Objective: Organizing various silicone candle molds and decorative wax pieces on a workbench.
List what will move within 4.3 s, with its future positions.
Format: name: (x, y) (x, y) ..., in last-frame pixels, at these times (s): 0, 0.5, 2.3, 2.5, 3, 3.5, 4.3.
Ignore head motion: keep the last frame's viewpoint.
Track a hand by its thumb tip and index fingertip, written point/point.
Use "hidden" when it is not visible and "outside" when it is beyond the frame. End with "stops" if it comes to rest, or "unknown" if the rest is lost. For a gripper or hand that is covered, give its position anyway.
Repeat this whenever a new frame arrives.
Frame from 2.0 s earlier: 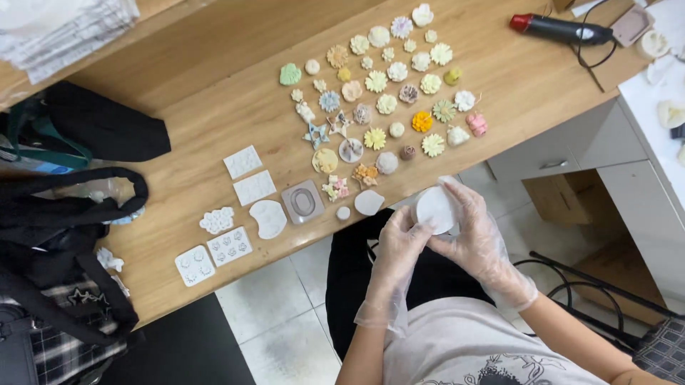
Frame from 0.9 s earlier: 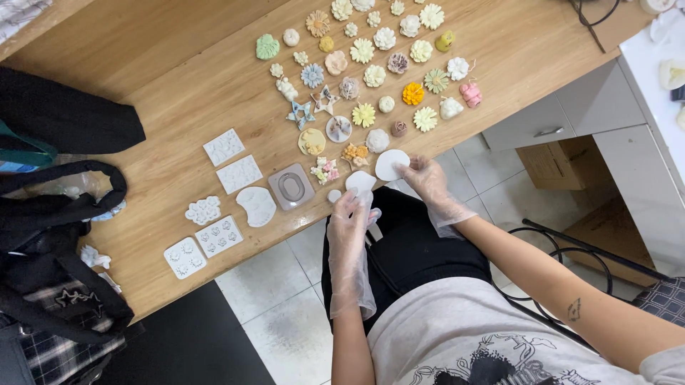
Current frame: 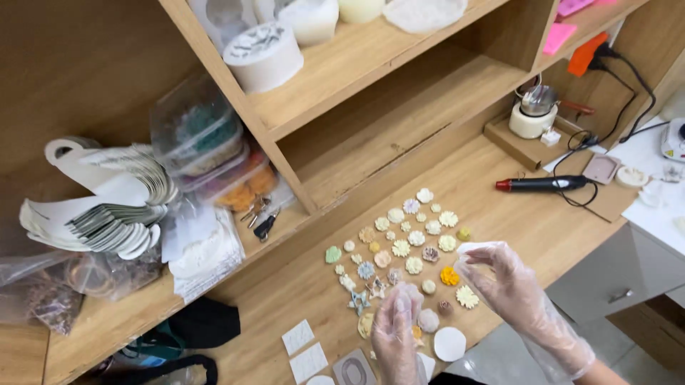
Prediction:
round white silicone mold: hidden hidden hidden (465, 191) (480, 325) (477, 340) (473, 301)
left hand: (399, 303)/(399, 289) (395, 214)/(408, 211) (420, 230)/(409, 206) (437, 262)/(405, 209) (470, 322)/(467, 303) (477, 336)/(461, 322) (446, 324)/(428, 317)
right hand: (465, 272)/(473, 255) outside outside (466, 211)/(472, 179) (497, 322)/(487, 293) (489, 332)/(477, 331) (478, 301)/(480, 293)

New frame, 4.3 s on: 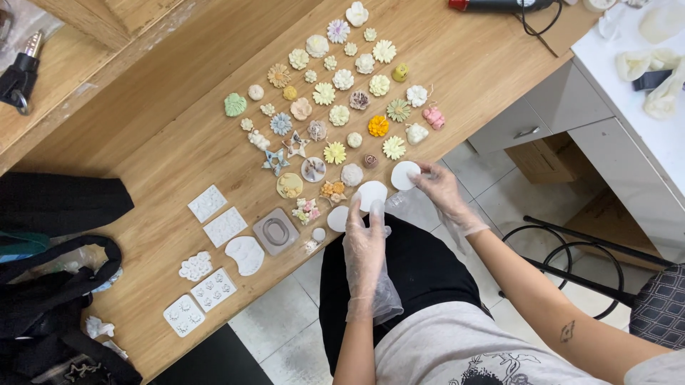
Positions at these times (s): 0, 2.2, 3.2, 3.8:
left hand: (376, 207)/(356, 198) (240, 297)/(258, 276) (298, 271)/(271, 265) (299, 271)/(263, 271)

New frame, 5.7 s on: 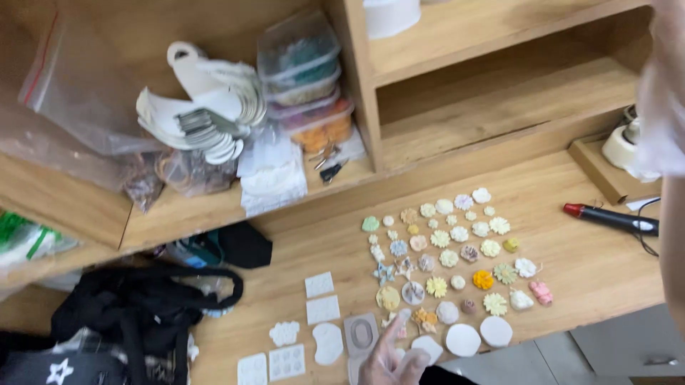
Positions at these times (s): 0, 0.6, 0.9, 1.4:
translucent cup-shaped silicone mold: hidden (378, 314) (358, 334) (376, 338)
left hand: (422, 360)/(394, 322) (386, 357)/(341, 314) (370, 360)/(335, 325) (377, 357)/(354, 330)
right hand: (546, 28)/outside (396, 327)/(386, 292) (375, 359)/(364, 314) (394, 363)/(382, 315)

